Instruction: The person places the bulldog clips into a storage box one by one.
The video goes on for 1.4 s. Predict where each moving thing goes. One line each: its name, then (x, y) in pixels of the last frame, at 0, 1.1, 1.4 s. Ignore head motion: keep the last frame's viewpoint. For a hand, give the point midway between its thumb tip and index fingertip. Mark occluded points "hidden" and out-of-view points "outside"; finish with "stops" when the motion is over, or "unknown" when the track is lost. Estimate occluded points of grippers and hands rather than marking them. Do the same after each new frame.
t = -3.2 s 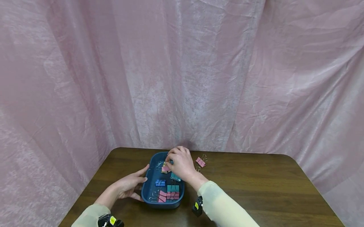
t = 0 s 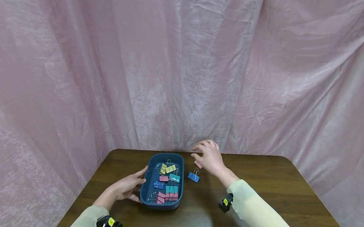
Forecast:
right hand: (190, 152) (203, 158) (201, 162)

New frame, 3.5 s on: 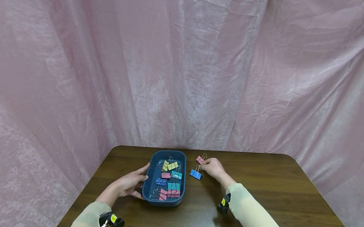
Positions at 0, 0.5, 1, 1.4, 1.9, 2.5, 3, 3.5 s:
blue bulldog clip: (196, 174) (196, 174) (197, 172) (198, 170) (198, 166) (200, 161) (199, 156) (197, 155)
right hand: (199, 167) (199, 167) (201, 165) (201, 163) (201, 158) (202, 154) (202, 149) (200, 148)

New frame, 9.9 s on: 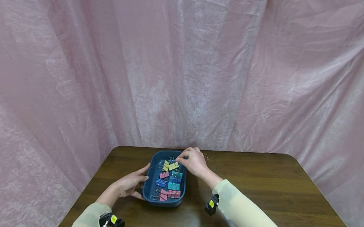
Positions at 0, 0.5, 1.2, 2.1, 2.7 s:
right hand: (175, 160) (176, 158) (177, 155) (182, 151) (189, 147)

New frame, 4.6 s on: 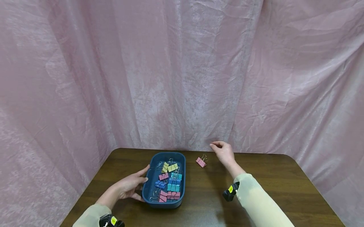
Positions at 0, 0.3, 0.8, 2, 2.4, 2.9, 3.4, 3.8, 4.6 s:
right hand: (209, 143) (210, 146) (208, 153) stops

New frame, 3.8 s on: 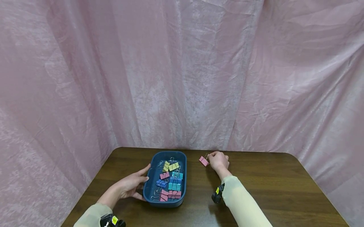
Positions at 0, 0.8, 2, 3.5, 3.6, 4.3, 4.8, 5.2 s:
pink bulldog clip: (204, 161) (204, 160) (202, 155) (200, 153) (200, 153) (200, 152) (198, 151) (194, 151)
right hand: (207, 156) (207, 155) (205, 149) (204, 147) (204, 147) (204, 146) (202, 145) (198, 144)

